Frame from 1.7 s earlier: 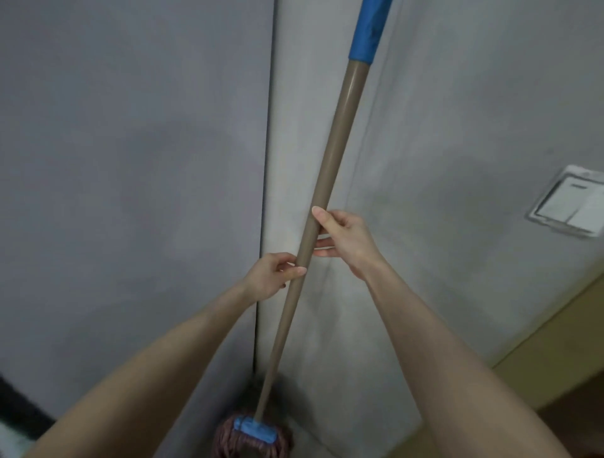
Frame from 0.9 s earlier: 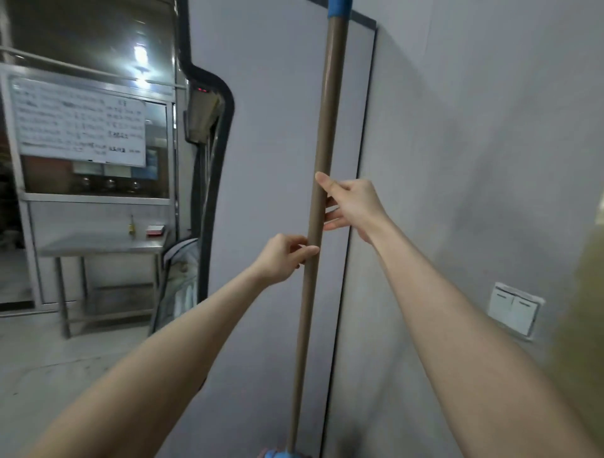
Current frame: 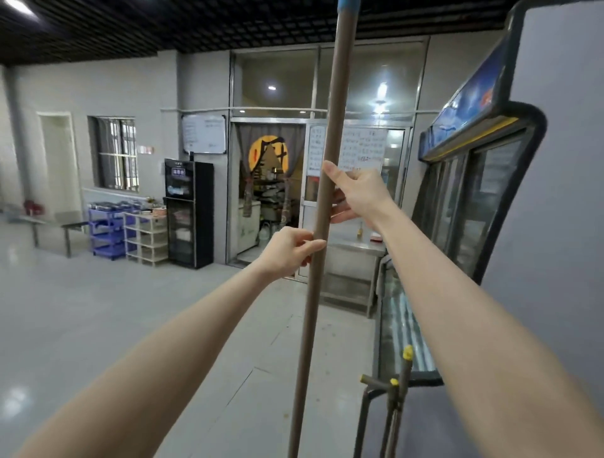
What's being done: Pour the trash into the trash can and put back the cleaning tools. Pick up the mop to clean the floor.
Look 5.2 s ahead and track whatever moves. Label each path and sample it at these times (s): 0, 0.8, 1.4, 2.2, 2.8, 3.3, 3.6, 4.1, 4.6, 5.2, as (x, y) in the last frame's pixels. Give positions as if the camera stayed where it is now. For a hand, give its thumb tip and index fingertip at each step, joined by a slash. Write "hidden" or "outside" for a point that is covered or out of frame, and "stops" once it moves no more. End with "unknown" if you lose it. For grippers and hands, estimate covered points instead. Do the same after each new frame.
string mop with blue grip: (312, 302) (213, 275) (224, 268) (215, 289) (147, 327) (101, 355) (79, 378) (73, 401) (148, 363) (207, 328)
left hand: (320, 240)/(315, 250) (224, 246)/(225, 251) (231, 257)/(231, 261) (232, 274)/(236, 273) (178, 316)/(181, 315) (122, 369)/(130, 367) (108, 381)/(103, 403) (102, 411)/(91, 413) (156, 386)/(154, 387) (206, 351)/(207, 356)
right hand: (324, 164)/(322, 188) (224, 206)/(223, 217) (231, 231)/(231, 239) (232, 251)/(231, 253) (169, 276)/(177, 297) (88, 325)/(83, 331) (64, 355)/(65, 362) (57, 405)/(52, 405) (124, 378)/(129, 375) (190, 343)/(194, 341)

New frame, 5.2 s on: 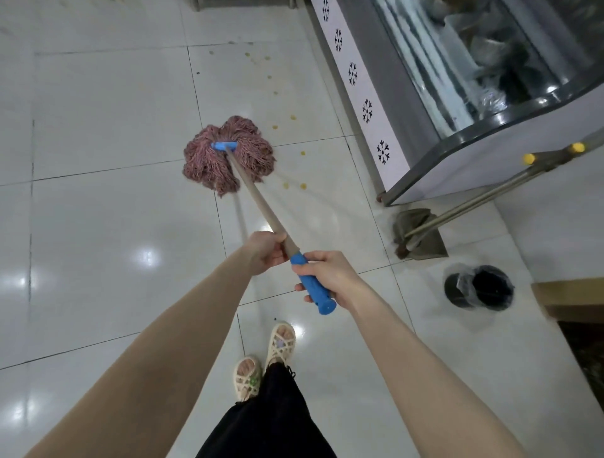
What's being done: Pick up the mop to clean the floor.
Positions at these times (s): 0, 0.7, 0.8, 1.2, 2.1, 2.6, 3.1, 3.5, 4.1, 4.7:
string mop with blue grip: (261, 205) (320, 197) (340, 208) (312, 272) (206, 362) (369, 364) (289, 283) (271, 148) (378, 90) (308, 102)
left hand: (284, 237)/(289, 240) (343, 232)/(344, 232) (361, 245)/(363, 245) (334, 300)/(334, 302) (248, 368)/(248, 375) (389, 375)/(392, 377) (309, 286)/(312, 293) (292, 170)/(293, 173) (392, 122)/(393, 121) (323, 128)/(323, 133)
right hand: (291, 268)/(298, 261) (368, 263)/(370, 279) (382, 282)/(382, 298) (334, 364)/(344, 380) outside outside (337, 352)/(348, 357) (315, 187)/(320, 194) (407, 128)/(412, 134) (335, 138)/(343, 141)

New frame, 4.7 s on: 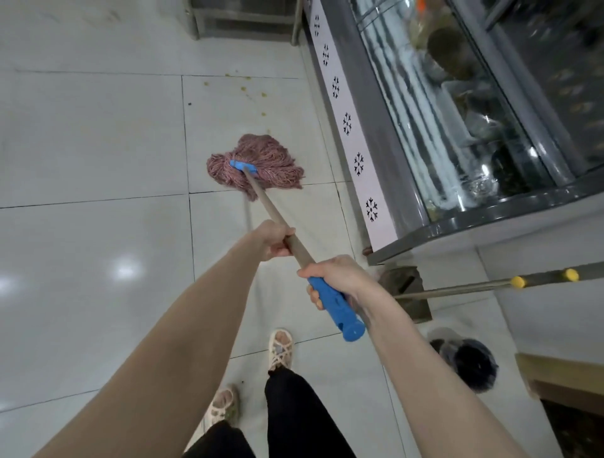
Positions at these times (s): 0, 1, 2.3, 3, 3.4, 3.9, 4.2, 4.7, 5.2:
string mop with blue grip: (275, 213) (328, 435) (284, 197) (245, 30) outside outside outside (286, 21) outside
left hand: (294, 230)/(294, 234) (354, 437)/(354, 430) (304, 218)/(306, 221) (263, 60)/(263, 61) (195, 27)/(194, 26) (145, 20)/(143, 16) (225, 28)/(222, 25) (298, 58)/(297, 56) (192, 36)/(190, 36)
right hand: (297, 275)/(306, 279) outside (315, 254)/(320, 261) (266, 51)/(273, 56) (193, 8)/(202, 15) outside (222, 1)/(226, 7) (284, 40)/(289, 42) (176, 11)/(185, 13)

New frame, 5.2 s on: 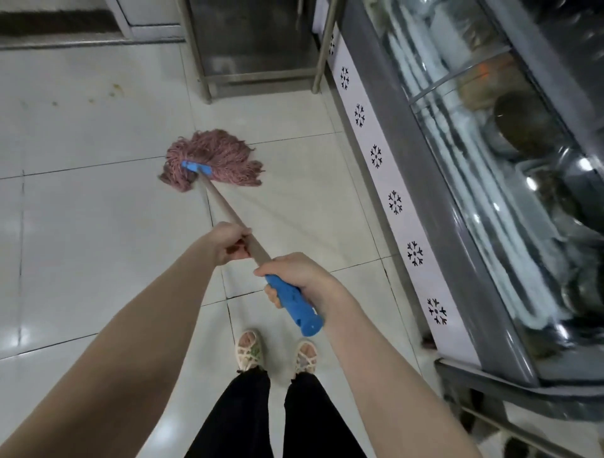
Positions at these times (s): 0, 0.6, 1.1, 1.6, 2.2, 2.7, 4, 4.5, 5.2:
string mop with blue grip: (232, 215) (311, 272) (463, 364) (306, 446) outside (299, 373) (281, 39) (321, 116) (247, 227)
left hand: (251, 231)/(250, 237) (333, 285)/(329, 285) (465, 378)/(466, 377) (322, 423)/(325, 431) outside (321, 366)/(321, 369) (289, 66)/(288, 77) (331, 150)/(331, 155) (265, 245)/(264, 251)
right hand: (255, 274)/(266, 273) (364, 349)/(361, 348) outside outside outside outside (290, 57)/(292, 56) (332, 159)/(333, 159) (226, 290)/(235, 290)

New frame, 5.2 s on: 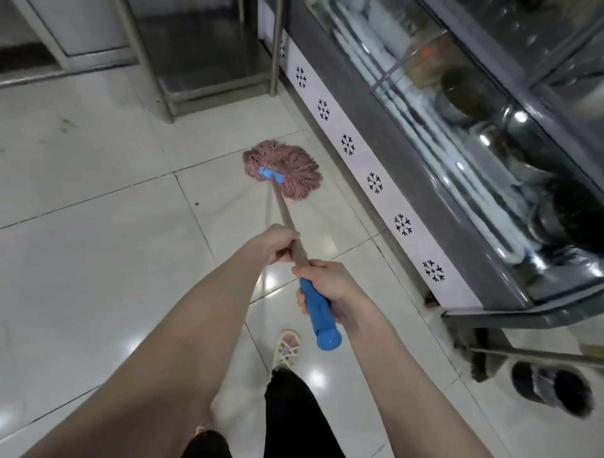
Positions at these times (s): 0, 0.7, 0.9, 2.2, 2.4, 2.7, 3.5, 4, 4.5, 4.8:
string mop with blue grip: (287, 219) outside outside outside outside outside outside outside outside outside
left hand: (298, 235)/(299, 240) (32, 317)/(30, 328) (9, 280)/(15, 284) outside outside outside outside outside outside outside
right hand: (292, 274)/(300, 272) outside outside outside outside outside outside outside outside outside

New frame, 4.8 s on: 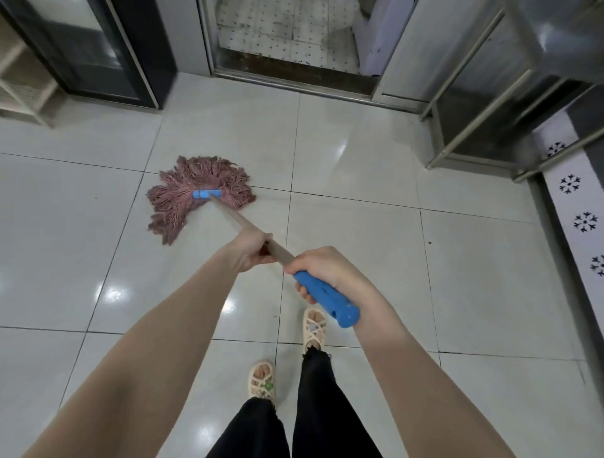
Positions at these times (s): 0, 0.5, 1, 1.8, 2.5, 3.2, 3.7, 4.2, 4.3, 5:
string mop with blue grip: (246, 225) (271, 163) (243, 75) (222, 3) (371, 89) (297, 116) (213, 166) (340, 254) (377, 285) (381, 421)
left hand: (271, 236)/(271, 238) (289, 184)/(291, 184) (257, 99)/(259, 104) (235, 34)/(238, 37) (377, 120)/(375, 126) (306, 143)/(309, 144) (234, 190)/(236, 193) (353, 276)/(353, 279) (387, 306)/(386, 306) (386, 408)/(388, 419)
right hand: (286, 271)/(288, 273) (291, 195)/(295, 198) (252, 85)/(258, 91) (228, 13)/(232, 23) (372, 103)/(369, 107) (302, 142)/(306, 146) (233, 202)/(235, 206) (365, 319)/(361, 321) (401, 358)/(399, 361) outside

